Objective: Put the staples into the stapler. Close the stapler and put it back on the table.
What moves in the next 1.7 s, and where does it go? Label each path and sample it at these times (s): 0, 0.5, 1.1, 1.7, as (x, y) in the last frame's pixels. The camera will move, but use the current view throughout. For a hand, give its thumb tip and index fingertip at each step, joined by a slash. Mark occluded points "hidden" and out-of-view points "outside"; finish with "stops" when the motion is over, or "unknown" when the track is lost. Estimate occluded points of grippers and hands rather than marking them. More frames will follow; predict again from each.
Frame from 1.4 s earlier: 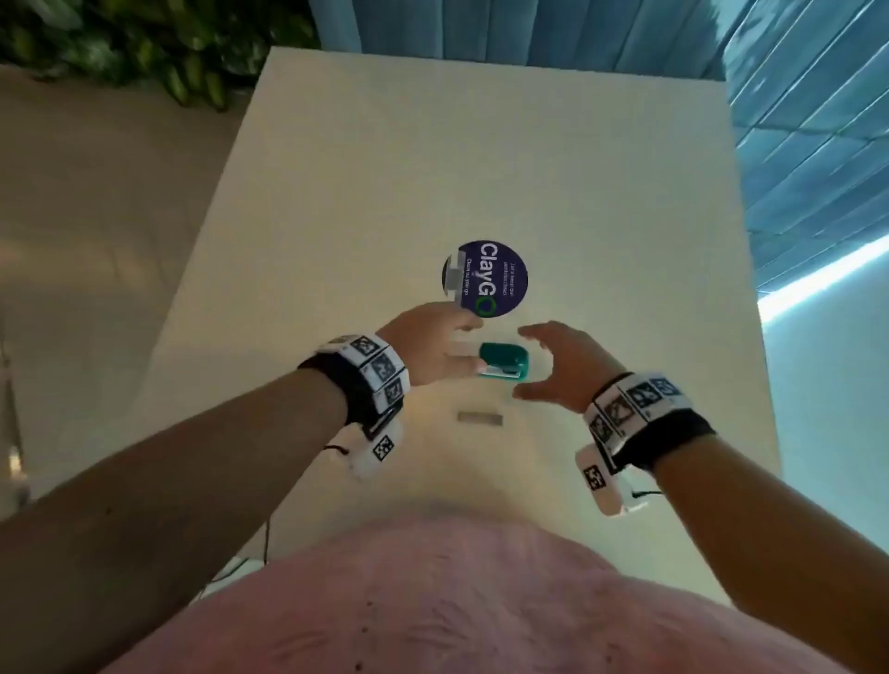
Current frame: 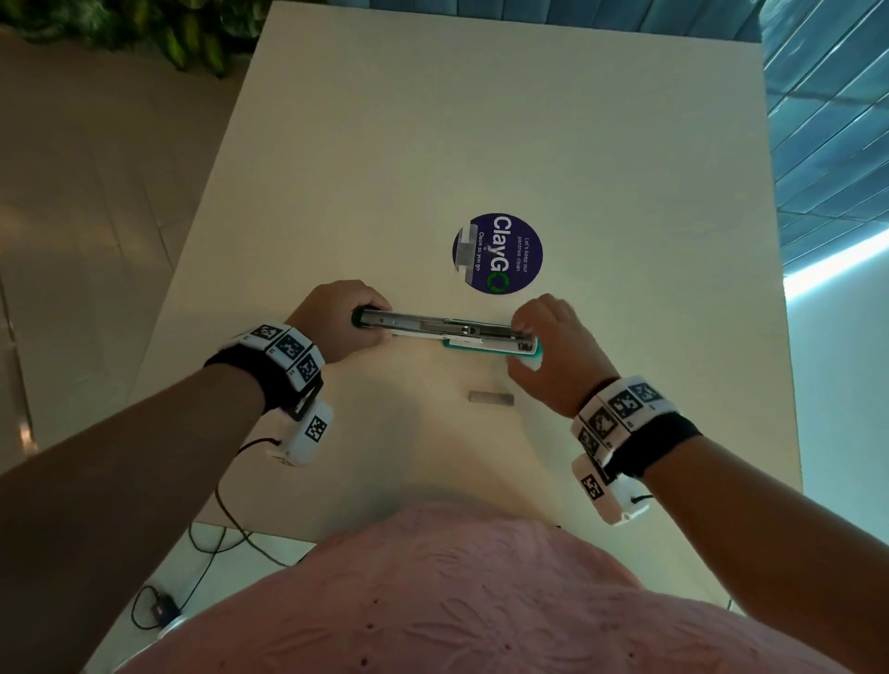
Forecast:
strip of metal staples: (490, 397) (492, 377) (511, 330) (508, 330)
left hand: (389, 337)/(390, 313) (400, 340)/(405, 318) stops
right hand: (510, 359)/(514, 332) (488, 378)/(482, 376) (507, 330)/(501, 327) (505, 324)/(497, 330)

